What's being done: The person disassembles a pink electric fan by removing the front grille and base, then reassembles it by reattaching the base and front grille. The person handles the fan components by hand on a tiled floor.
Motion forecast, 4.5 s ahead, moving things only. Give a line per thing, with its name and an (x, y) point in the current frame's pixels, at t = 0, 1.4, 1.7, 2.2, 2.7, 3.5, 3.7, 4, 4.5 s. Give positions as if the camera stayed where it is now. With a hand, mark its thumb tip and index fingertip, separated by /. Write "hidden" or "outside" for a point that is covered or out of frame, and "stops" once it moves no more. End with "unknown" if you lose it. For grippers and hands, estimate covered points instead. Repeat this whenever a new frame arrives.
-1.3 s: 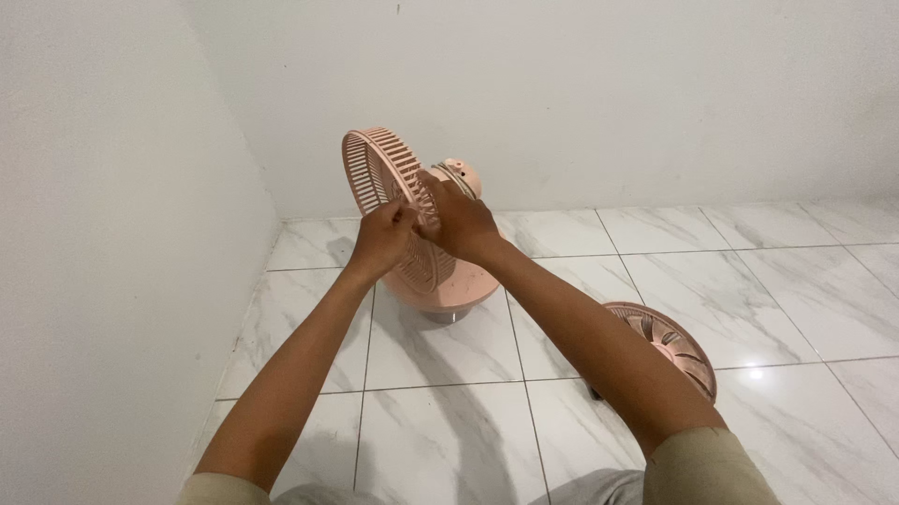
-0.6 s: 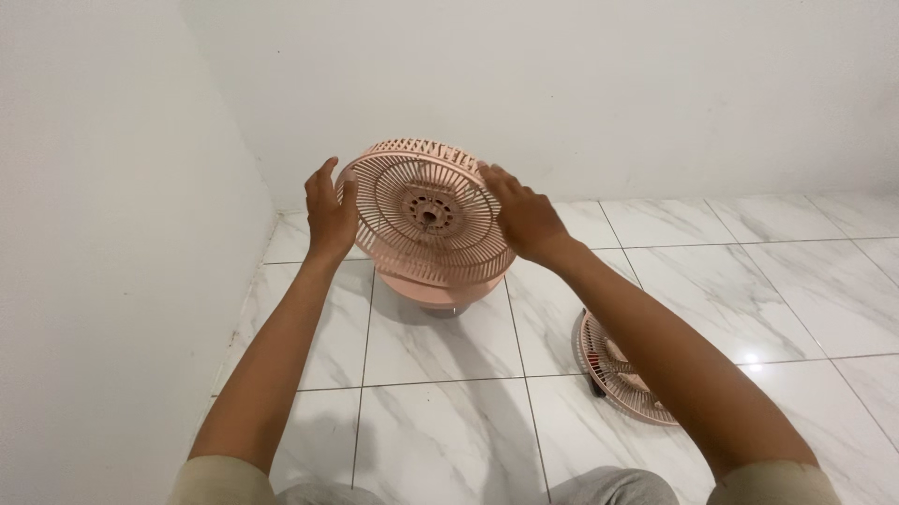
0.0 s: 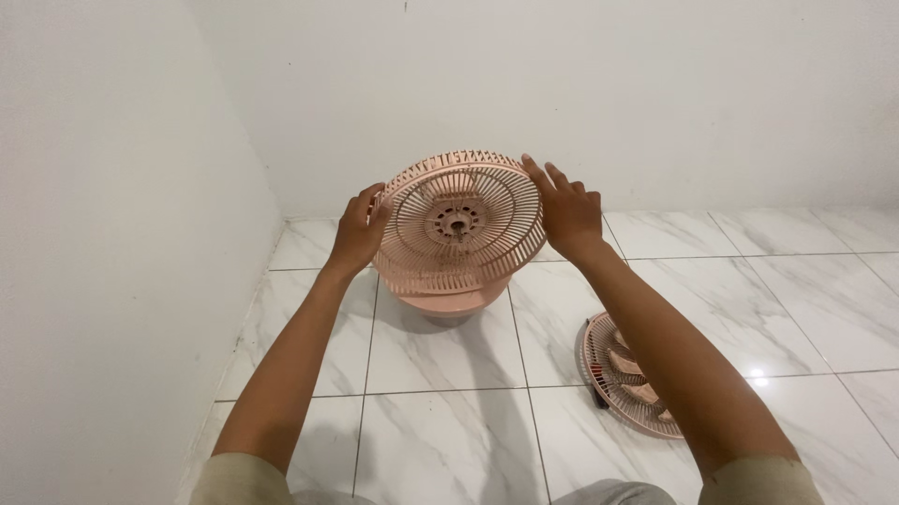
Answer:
pink fan head with rear grille: (455, 219) (473, 192) (476, 187) (470, 159) (457, 151) (440, 153) stops
white power cord with plug: (447, 169) (447, 169) (447, 169) (447, 169) (447, 169) (447, 169) (447, 169) (418, 247) (432, 221)
left hand: (390, 202)/(384, 186) (417, 183)/(401, 161) (425, 185)/(416, 165) (449, 206)/(420, 185) (436, 200)/(427, 191) (416, 226)/(418, 185) (415, 230)/(416, 187) stops
right hand: (549, 206)/(529, 159) (507, 205)/(511, 194) (530, 201)/(524, 181) (506, 196)/(528, 153) (443, 214)/(453, 182) (428, 273)/(441, 255) (422, 297)/(424, 275) (438, 287)/(435, 276) (449, 249)/(445, 245)

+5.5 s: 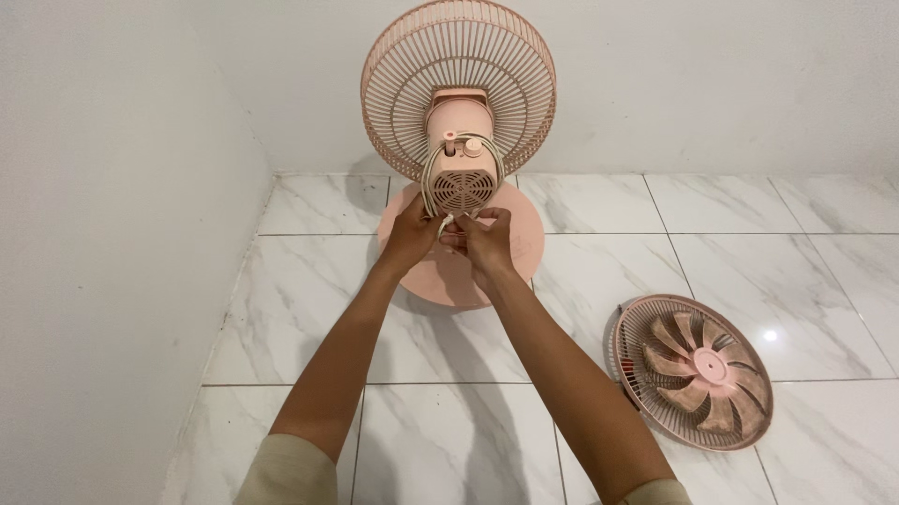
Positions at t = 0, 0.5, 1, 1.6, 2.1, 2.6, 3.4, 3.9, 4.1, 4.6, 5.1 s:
pink fan head with rear grille: (459, 114) (459, 114) (459, 114) (459, 114) (460, 113) (450, 115) (446, 120) (433, 122) (424, 128) (426, 166) (429, 190)
white power cord with plug: (445, 222) (432, 213) (435, 214) (438, 219) (441, 210) (441, 210) (445, 204) (489, 172) stops
left hand: (444, 214)/(443, 197) (449, 213)/(446, 195) (442, 214)/(433, 189) (428, 203)/(425, 195) (411, 194)/(416, 197) (454, 227)/(433, 207) (457, 219)/(450, 209) (360, 132)/(309, 113) (355, 111)/(319, 93) (379, 184)/(369, 187) (488, 252)/(484, 230)
right hand: (460, 215)/(480, 213) (463, 216)/(467, 219) (474, 219)/(478, 202) (492, 204)/(494, 194) (422, 160)/(474, 116) (448, 175)/(476, 121) (444, 179)/(470, 126) (458, 183)/(468, 119) (469, 186)/(471, 122) (466, 170)/(483, 115) (458, 200)/(472, 127)

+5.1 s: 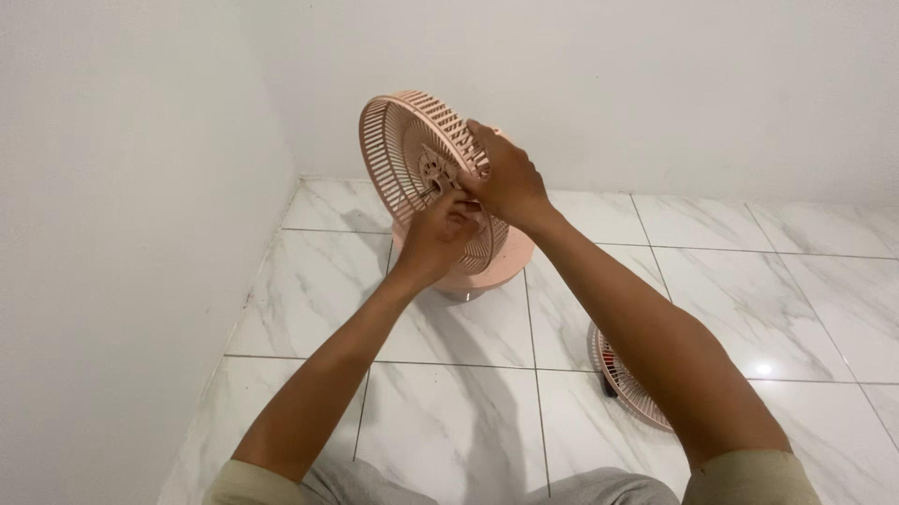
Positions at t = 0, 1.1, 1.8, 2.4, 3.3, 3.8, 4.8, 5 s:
pink fan head with rear grille: (434, 168) (489, 195) (503, 171) (514, 153) (495, 126) (460, 117) (425, 141) (422, 153)
left hand: (479, 216)/(476, 200) (460, 157)/(435, 151) (485, 162)/(482, 150) (447, 144)/(447, 130) (475, 170)/(446, 144) (478, 176)/(445, 165) (365, 125)/(352, 151) (370, 139)/(367, 174)
right hand: (456, 174)/(470, 118) (524, 177)/(523, 123) (536, 137)/(550, 115) (572, 105)/(566, 72) (468, 168)/(491, 141) (450, 155)/(488, 141) (474, 177)/(482, 125) (475, 157)/(482, 107)

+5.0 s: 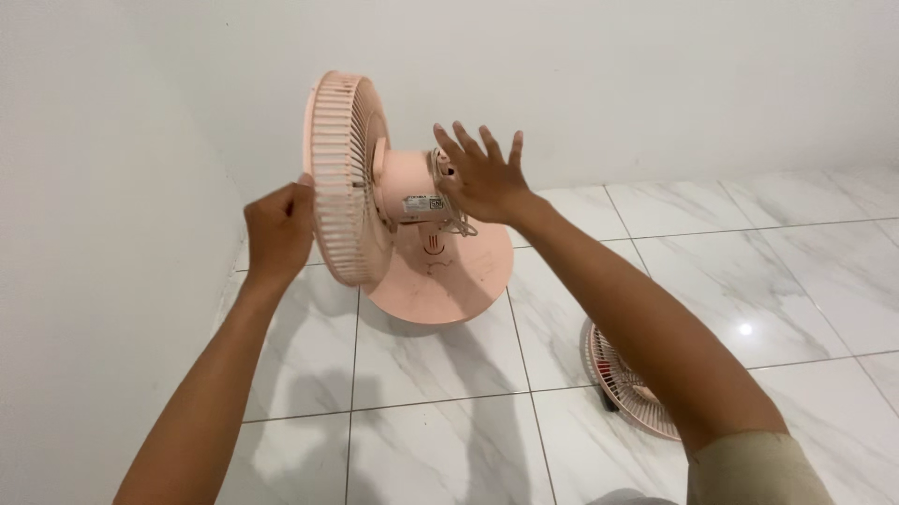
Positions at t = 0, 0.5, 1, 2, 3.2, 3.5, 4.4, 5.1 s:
pink fan head with rear grille: (375, 182) (392, 188) (410, 213) (457, 225) (468, 197) (470, 182) (472, 164) (452, 147)
left hand: (309, 179)/(312, 218) (391, 213)/(400, 242) (371, 192)/(352, 191) (397, 204)/(383, 178) (429, 199)/(411, 178) (396, 185)/(372, 157) (420, 187)/(388, 157) (429, 217)/(388, 173)
right hand: (435, 183)/(437, 126) (384, 244)/(404, 152) (487, 228)/(446, 152) (553, 181)/(536, 122) (467, 185)/(495, 140) (507, 173)/(515, 119) (540, 141)/(551, 80) (412, 188)/(444, 170)

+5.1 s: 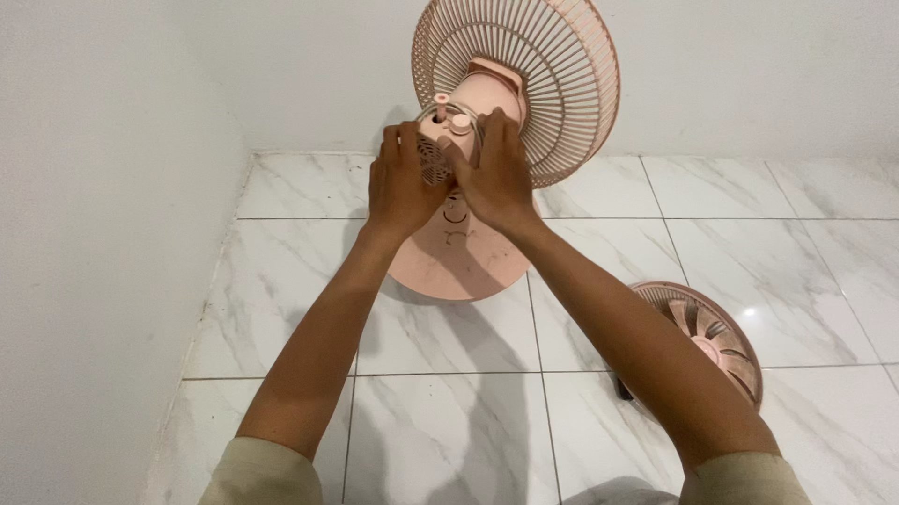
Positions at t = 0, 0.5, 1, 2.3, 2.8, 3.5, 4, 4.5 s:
pink fan head with rear grille: (494, 101) (437, 92) (423, 102) (421, 161) (448, 192) (496, 191) (513, 182) (521, 151)
left hand: (458, 181)/(416, 126) (453, 188)/(451, 160) (352, 90)/(289, 52) (444, 193)/(446, 191) (402, 137)/(371, 106) (417, 174)/(403, 141) (471, 191)/(437, 160) (498, 206)/(490, 163)
right hand: (444, 147)/(481, 128) (441, 137)/(484, 105) (449, 151)/(481, 107) (441, 223)/(462, 120) (540, 221)/(518, 138) (644, 148)/(629, 107) (496, 187)/(534, 120) (571, 129)/(591, 84)

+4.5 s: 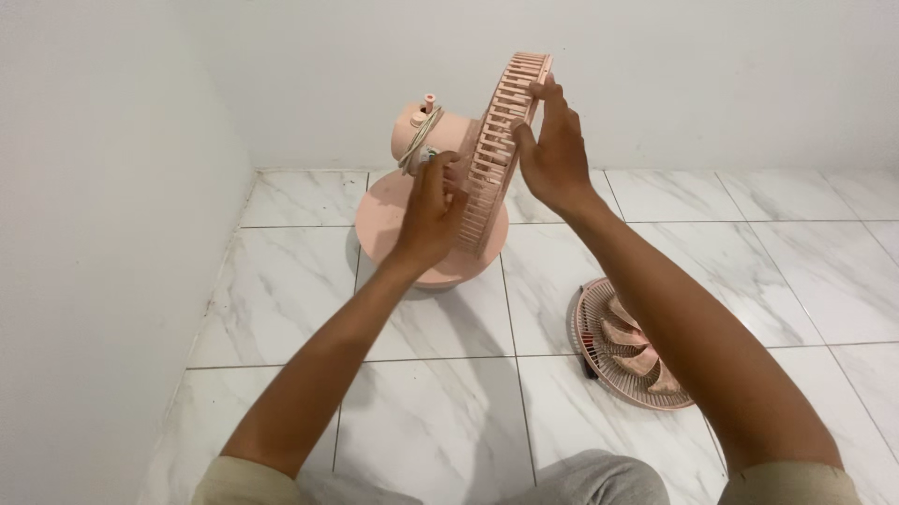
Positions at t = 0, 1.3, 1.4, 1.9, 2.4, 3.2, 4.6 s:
pink fan head with rear grille: (480, 146) (474, 111) (468, 108) (452, 94) (422, 93) (382, 115) (397, 116)
left hand: (464, 191)/(456, 157) (435, 172)/(403, 129) (436, 169)/(401, 129) (438, 175)/(411, 136) (425, 174)/(397, 129) (355, 136)/(306, 128) (376, 125)/(324, 126)
right hand: (519, 127)/(532, 91) (473, 138)/(475, 117) (443, 166)/(452, 130) (414, 145)/(460, 116) (418, 145)/(456, 112) (434, 161)/(462, 109) (464, 151)/(490, 117)

